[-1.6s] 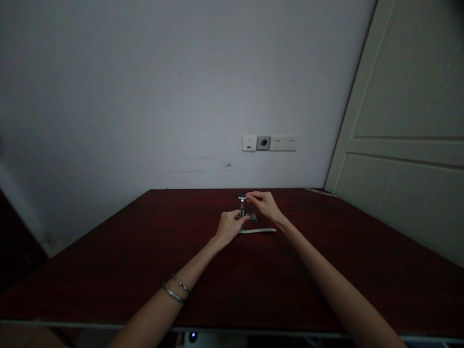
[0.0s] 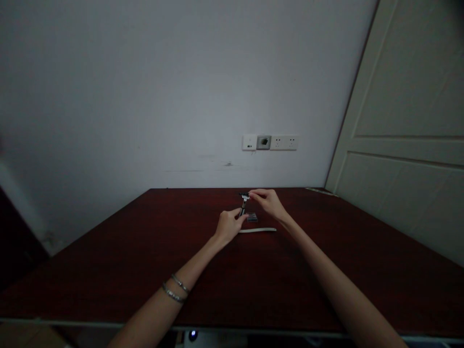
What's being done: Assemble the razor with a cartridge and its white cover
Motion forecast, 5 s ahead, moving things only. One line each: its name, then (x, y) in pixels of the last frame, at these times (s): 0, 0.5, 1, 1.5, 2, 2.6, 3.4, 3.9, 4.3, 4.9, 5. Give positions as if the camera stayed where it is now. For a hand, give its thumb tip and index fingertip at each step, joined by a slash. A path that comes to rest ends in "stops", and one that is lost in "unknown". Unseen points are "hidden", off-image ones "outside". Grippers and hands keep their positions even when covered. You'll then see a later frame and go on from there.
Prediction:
black and silver razor: (243, 206) (243, 206) (242, 206) (242, 206) (242, 206) (232, 200) (235, 211) (236, 216) stops
small teal razor cartridge: hidden hidden hidden hidden hidden hidden (225, 222) (224, 219) (232, 210) (241, 206) (241, 205)
left hand: (247, 215)/(247, 215) (247, 215)/(246, 216) (246, 215)/(246, 215) (247, 215)/(245, 217) (246, 214)/(244, 217) (236, 206)/(237, 208) (229, 218)/(228, 216) (226, 226)/(228, 220) (232, 219)/(235, 209) (238, 210)/(239, 199) (239, 208)/(239, 205)
right hand: (250, 194)/(247, 197) (250, 196)/(247, 200) (251, 195)/(248, 201) (251, 196)/(249, 201) (250, 198)/(248, 203) (247, 198)/(245, 195) (234, 218)/(239, 222) (235, 223)/(238, 221) (239, 209)/(238, 212) (242, 205)/(242, 206) (243, 203)/(242, 204)

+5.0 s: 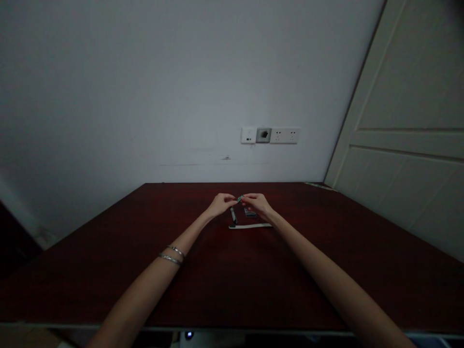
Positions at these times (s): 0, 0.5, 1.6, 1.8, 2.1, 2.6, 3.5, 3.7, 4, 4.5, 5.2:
black and silver razor: (233, 215) (233, 215) (233, 215) (233, 215) (233, 215) (232, 209) (328, 205) (327, 207) (326, 206) (325, 204) (322, 184)
clear plastic cartridge case: (249, 212) (249, 212) (249, 212) (249, 212) (249, 212) (250, 210) (252, 207) (252, 207) (252, 208) (253, 208) (267, 205)
small teal razor cartridge: (239, 200) (242, 203) (248, 210) (248, 211) (250, 211) hidden hidden hidden hidden hidden hidden
left hand: (237, 203)/(237, 200) (237, 205)/(239, 209) (232, 203)/(232, 204) (230, 203)/(229, 205) (231, 208)/(228, 211) (230, 191)/(228, 197) (252, 213)/(253, 206) (251, 213)/(253, 207) (247, 214)/(252, 206) (246, 216)/(251, 204) (263, 215)/(266, 195)
right hand: (241, 198)/(240, 199) (243, 200)/(241, 201) (250, 210)/(249, 211) (249, 210)/(249, 211) (249, 205)/(249, 207) (230, 216)/(235, 215) (328, 212)/(335, 218) (329, 214)/(335, 220) (327, 215)/(332, 219) (324, 206)/(330, 211) (285, 221)/(277, 202)

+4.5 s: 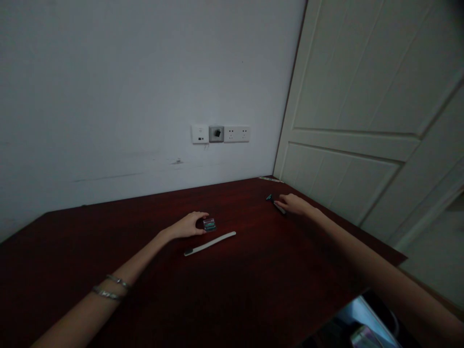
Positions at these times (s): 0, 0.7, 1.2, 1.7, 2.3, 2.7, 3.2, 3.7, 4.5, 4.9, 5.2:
white toothbrush: (211, 243) (211, 243) (211, 243) (211, 243) (211, 243) (215, 242) (216, 238) (255, 202) (287, 207) (283, 206) (289, 219)
clear plastic cartridge case: (210, 224) (225, 220) (237, 223) (263, 211) stops
left hand: (205, 232)/(209, 216) (222, 228)/(224, 204) (237, 232)/(236, 205) (211, 227)/(213, 222) (206, 235)/(208, 233) (213, 246)/(216, 243) (215, 240)/(216, 239) (221, 221)/(223, 218) (204, 219)/(205, 218) (193, 223)/(193, 220) (173, 234)/(172, 224)
right hand: (275, 203)/(280, 205) (244, 231)/(235, 209) (246, 232)/(240, 216) (269, 216)/(263, 206) (263, 215)/(255, 202) (232, 237)/(226, 235) (234, 239)/(231, 239) (267, 214)/(267, 216) (294, 213)/(296, 213) (281, 203)/(284, 204) (237, 208)/(239, 208)

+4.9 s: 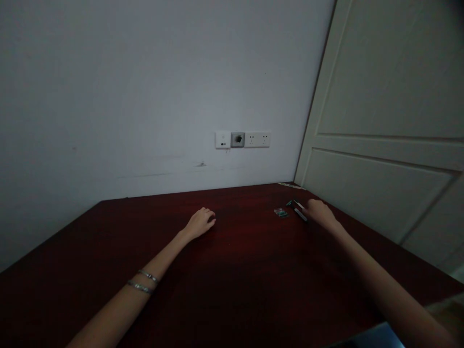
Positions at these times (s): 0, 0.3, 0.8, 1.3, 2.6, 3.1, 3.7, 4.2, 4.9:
black and silver razor: (297, 211) (297, 211) (297, 211) (297, 211) (297, 211) (297, 211) (297, 212) (297, 212) (244, 196)
white toothbrush: (307, 211) (315, 222) stops
left hand: (215, 220)/(215, 217) (198, 228)/(196, 219) (188, 225)/(190, 218) (190, 224)/(191, 218) (189, 226)/(191, 219) (188, 225)/(190, 219) (188, 225)/(190, 218) (188, 225)/(190, 218) (220, 203)/(222, 205)
right hand: (303, 210)/(306, 211) (257, 210)/(259, 210) (239, 217)/(239, 211) (243, 217)/(241, 214) (245, 216)/(243, 212) (297, 205)/(295, 202) (297, 214)/(298, 215) (299, 213)/(299, 213) (249, 201)/(248, 197)

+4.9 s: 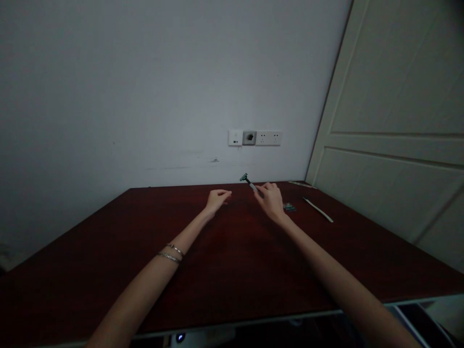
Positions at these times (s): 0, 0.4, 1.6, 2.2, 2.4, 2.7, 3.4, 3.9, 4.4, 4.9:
black and silver razor: (251, 185) (233, 189) (216, 217) stops
white toothbrush: (318, 210) (318, 210) (319, 209) (316, 209) (303, 202) (259, 203) (228, 220) stops
left hand: (230, 192)/(231, 194) (237, 191)/(237, 197) (219, 216)/(217, 217) (222, 215)/(216, 217) (221, 214)/(215, 217) (219, 213)/(214, 218) (217, 213)/(213, 217) (219, 213)/(214, 217) (222, 210)/(221, 212) (221, 212)/(221, 214)
right hand: (256, 190)/(255, 188) (238, 199)/(237, 196) (322, 210)/(328, 212) (317, 211)/(321, 211) (298, 203)/(301, 206) (260, 204)/(260, 208) (229, 225)/(231, 226) (236, 215)/(238, 212) (285, 209)/(290, 196) (287, 208)/(288, 197)

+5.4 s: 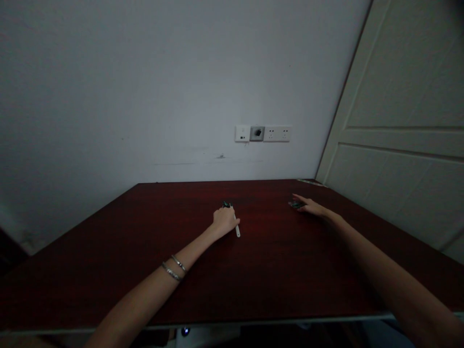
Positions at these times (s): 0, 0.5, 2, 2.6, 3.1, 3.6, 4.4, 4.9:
black and silver razor: (225, 207) (225, 207) (225, 207) (225, 207) (225, 207) (225, 207) (224, 216) (223, 214)
clear plastic cartridge case: (297, 204) (296, 204) (245, 213) stops
left hand: (239, 220)/(232, 219) (236, 220)/(231, 221) (204, 201)/(202, 204) (204, 205)/(197, 203) (204, 206)/(197, 203) (204, 206)/(197, 202) (229, 213)/(221, 216) (226, 214)/(221, 216)
right hand: (299, 209)/(292, 195) (298, 208)/(293, 194) (250, 210)/(248, 199) (266, 206)/(265, 200) (266, 206)/(264, 201) unknown

